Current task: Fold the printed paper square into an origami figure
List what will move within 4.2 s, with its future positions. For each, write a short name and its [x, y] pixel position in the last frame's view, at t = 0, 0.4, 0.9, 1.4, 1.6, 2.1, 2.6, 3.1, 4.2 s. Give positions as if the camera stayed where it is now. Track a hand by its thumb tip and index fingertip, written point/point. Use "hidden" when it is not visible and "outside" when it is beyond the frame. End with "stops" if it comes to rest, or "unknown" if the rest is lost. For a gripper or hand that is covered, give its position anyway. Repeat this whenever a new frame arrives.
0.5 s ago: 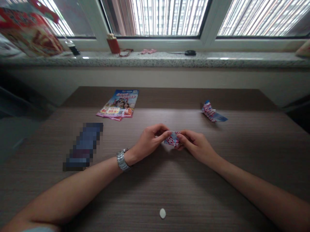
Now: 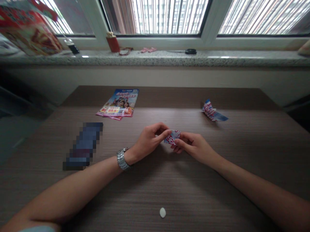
left hand: [172, 132]/[170, 134] [172, 132]/[171, 134] [172, 131]/[169, 135] [170, 135]/[173, 125] [172, 144]/[178, 134] [172, 150]/[177, 135] [171, 149]/[175, 135] [171, 148]/[175, 135] [171, 149]/[180, 138]
right hand: [174, 141]/[174, 145] [174, 141]/[175, 145] [175, 139]/[174, 142] [178, 133]/[177, 131] [180, 131]/[177, 129] [176, 141]/[171, 127] [175, 146]/[171, 128] stops

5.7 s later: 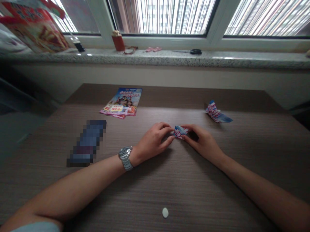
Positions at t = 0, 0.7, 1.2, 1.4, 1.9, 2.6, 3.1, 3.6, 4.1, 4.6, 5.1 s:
folded printed origami paper: [179, 132] [177, 143] [177, 141] [178, 141] [177, 131] [176, 135] [176, 136] [177, 135] [177, 136] [175, 136] [178, 132]
left hand: [174, 138]/[176, 132] [177, 141]/[177, 141] [176, 139]/[176, 139] [175, 136]/[175, 136] [168, 128]/[167, 127] [169, 136]/[172, 135] [172, 142]/[171, 138] [170, 138]/[168, 137] [173, 139]/[170, 137] [172, 136]/[172, 136] [175, 143]/[181, 133]
right hand: [184, 136]/[181, 128] [181, 140]/[180, 141] [183, 139]/[182, 140] [185, 136]/[184, 138] [189, 132]/[188, 131] [184, 142]/[178, 137] [183, 142]/[183, 139] [183, 141]/[184, 134] [181, 141]/[182, 136] [180, 139]/[178, 135] [182, 134]/[178, 130]

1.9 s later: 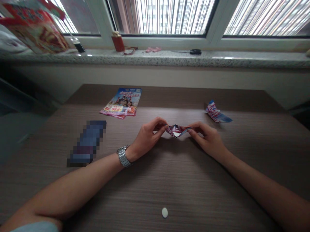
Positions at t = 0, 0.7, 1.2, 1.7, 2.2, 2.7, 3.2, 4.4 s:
left hand: [168, 128]/[167, 128] [168, 136]/[172, 136] [171, 142]/[171, 138] [170, 138]/[168, 137] [173, 139]/[170, 137] [171, 136]/[171, 136] [175, 143]/[180, 133] [172, 147]/[178, 133]
right hand: [189, 132]/[187, 131] [184, 142]/[178, 137] [183, 142]/[182, 139] [183, 141]/[183, 134] [181, 141]/[182, 136] [179, 139]/[178, 136] [182, 134]/[178, 130] [184, 143]/[181, 125]

